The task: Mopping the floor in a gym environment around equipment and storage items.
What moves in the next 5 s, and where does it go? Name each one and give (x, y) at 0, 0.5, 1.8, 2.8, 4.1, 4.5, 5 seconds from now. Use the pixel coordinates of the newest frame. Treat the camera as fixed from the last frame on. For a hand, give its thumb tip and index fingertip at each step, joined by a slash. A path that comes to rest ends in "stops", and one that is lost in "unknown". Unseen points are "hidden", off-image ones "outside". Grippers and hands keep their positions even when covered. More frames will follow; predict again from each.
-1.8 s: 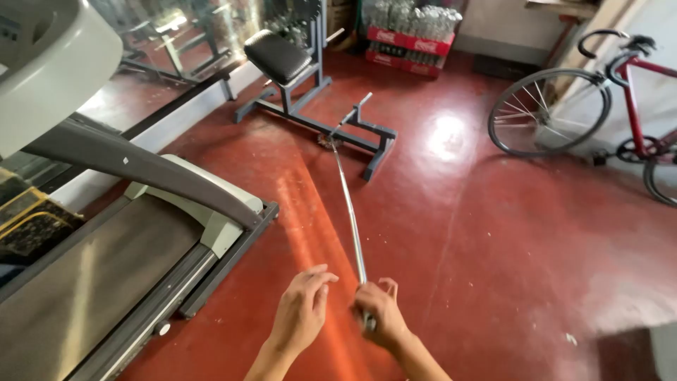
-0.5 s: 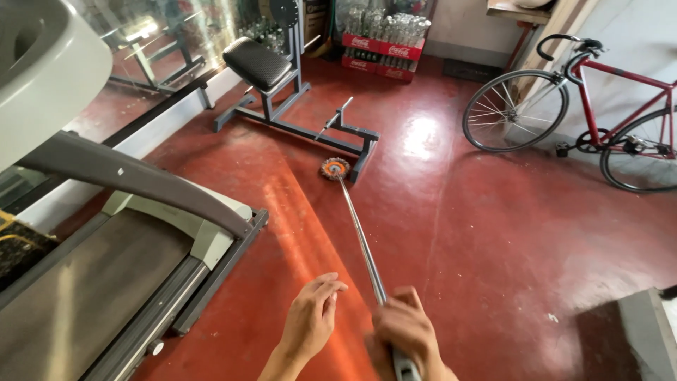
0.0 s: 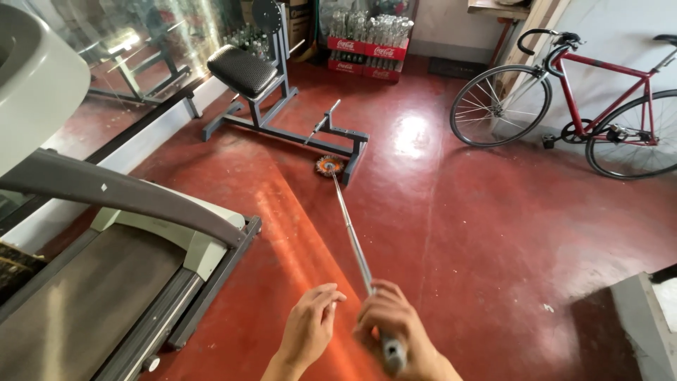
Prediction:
spin mop with orange head and metal handle: (352, 235) (382, 257) (457, 264) (429, 194) (438, 116) (458, 78) (464, 57)
left hand: (331, 308)/(340, 301) (395, 315)/(398, 280) (470, 308)/(463, 318) (447, 247)/(437, 251) (460, 151)/(454, 153) (483, 111)/(479, 115) (480, 88)/(476, 89)
right hand: (365, 340)/(361, 341) outside outside (433, 285)/(449, 301) (494, 163)/(506, 164) (517, 102)/(525, 110) (504, 75)/(508, 82)

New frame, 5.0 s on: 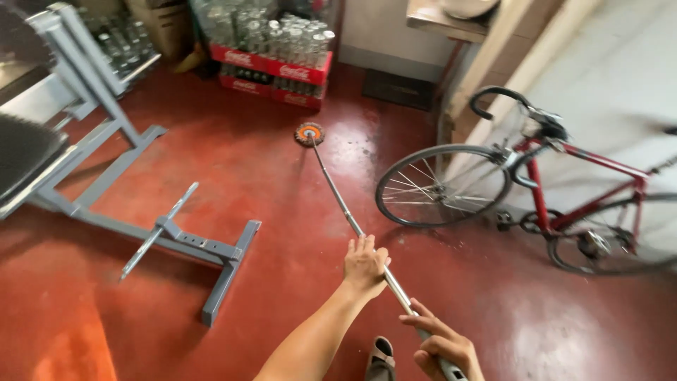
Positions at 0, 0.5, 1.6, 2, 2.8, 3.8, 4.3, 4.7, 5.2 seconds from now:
spin mop with orange head and metal handle: (350, 219) (332, 199) (300, 138) (327, 119) (361, 83) (348, 92) (385, 70) (380, 72) (361, 67)
left hand: (386, 262)/(380, 258) (398, 207)/(386, 218) (344, 152)/(341, 162) (348, 135)/(346, 139) (357, 97)/(354, 99) (363, 109)/(355, 113) (368, 123)/(359, 116) (431, 93)/(427, 90) (378, 135)/(358, 119)
right hand: (410, 350)/(420, 362) (486, 243)/(504, 242) (405, 163)/(410, 160) (422, 128)/(423, 125) (453, 107)/(457, 103) (436, 109)/(441, 107) (444, 101)/(445, 106) (448, 98)/(459, 102) (398, 103)/(404, 107)

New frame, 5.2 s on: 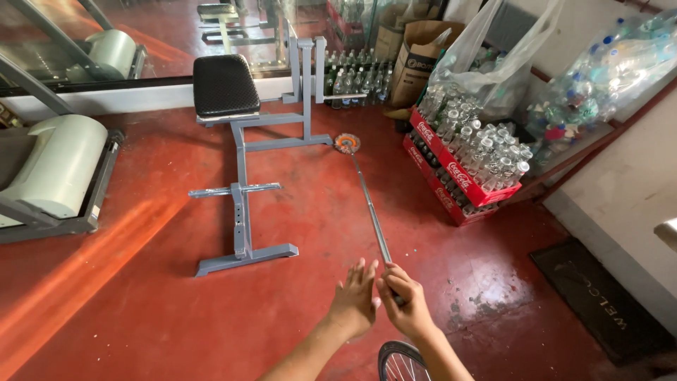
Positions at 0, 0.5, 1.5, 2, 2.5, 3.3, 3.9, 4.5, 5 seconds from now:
spin mop with orange head and metal handle: (371, 210) (376, 242) (387, 231) (374, 213) (356, 225) (327, 202) (390, 203) (415, 169) (388, 132)
left hand: (374, 296)/(372, 260) (386, 301)/(387, 258) (362, 331)/(372, 314) (346, 314)/(358, 292) (366, 344)/(387, 302) (315, 305)/(321, 261) (376, 307)/(381, 268) (408, 278)/(413, 253) (378, 215)/(386, 197)
right hand: (377, 284)/(380, 295) (389, 353)/(400, 373) (387, 307)/(390, 320) (360, 306)/(363, 311) (347, 354)/(353, 361) (317, 275)/(324, 286) (398, 309)/(410, 320) (414, 236)/(421, 242) (385, 196)/(390, 198)

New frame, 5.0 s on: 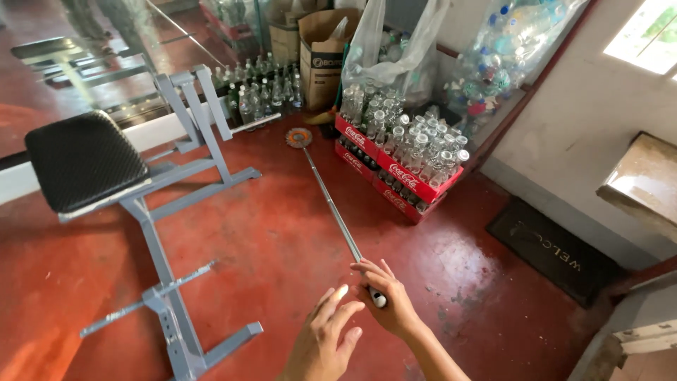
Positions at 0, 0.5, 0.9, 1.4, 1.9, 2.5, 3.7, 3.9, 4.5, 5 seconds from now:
spin mop with orange head and metal handle: (332, 205) (315, 187) (324, 306) outside outside (411, 243) outside outside outside outside
left hand: (357, 333)/(360, 305) (317, 279)/(323, 244) (361, 365)/(369, 354) outside outside (303, 340)/(323, 311) outside outside outside outside
right hand: (355, 294)/(362, 295) (332, 290)/(338, 285) outside unknown

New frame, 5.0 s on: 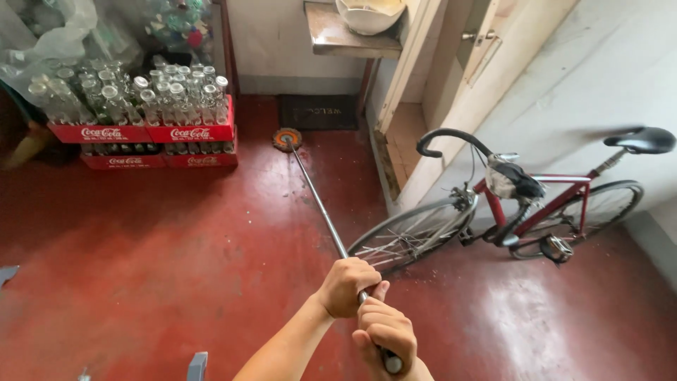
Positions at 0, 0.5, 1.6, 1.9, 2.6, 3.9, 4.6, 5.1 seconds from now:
spin mop with orange head and metal handle: (331, 228) (368, 289) (332, 231) (329, 221) (344, 248) outside outside outside
left hand: (382, 284)/(366, 292) (420, 350)/(409, 359) (369, 318)/(350, 324) (363, 297)/(351, 300) (345, 302)/(347, 288) outside outside outside
right hand: (354, 333)/(373, 353) outside (296, 362)/outside (303, 325)/(313, 348) (304, 370)/outside unknown

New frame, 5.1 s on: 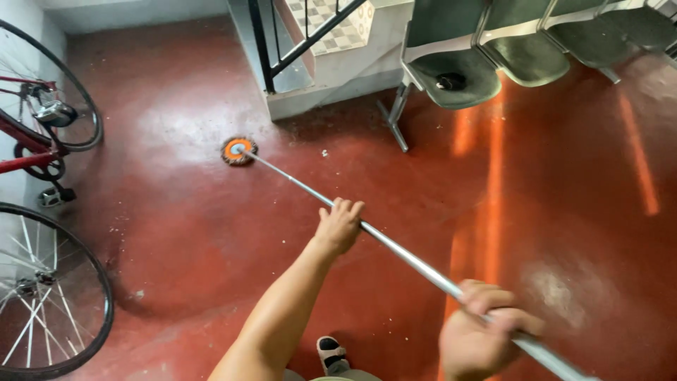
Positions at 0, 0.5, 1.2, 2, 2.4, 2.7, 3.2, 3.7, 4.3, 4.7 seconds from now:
spin mop with orange head and metal handle: (365, 226) (182, 191) (134, 41) (179, 21) (166, 90) (163, 132) (180, 231) (171, 194) (112, 69) (132, 25)
left hand: (361, 224)/(360, 210) (243, 246)/(236, 236) (181, 157)/(165, 125) (183, 133)/(184, 117) (206, 184)/(216, 149) (215, 220)/(225, 200) (253, 352)/(247, 348) (243, 298)/(218, 292) (176, 146)/(157, 146) (186, 96)/(168, 98)
right hand: (512, 319)/(501, 322) (155, 320)/(170, 294) (154, 97)/(161, 110) (196, 78)/(203, 81) (180, 173)/(184, 184) (163, 218)/(167, 232) outside (186, 351)/(182, 368) (85, 127)/(91, 146) (109, 77)/(118, 90)

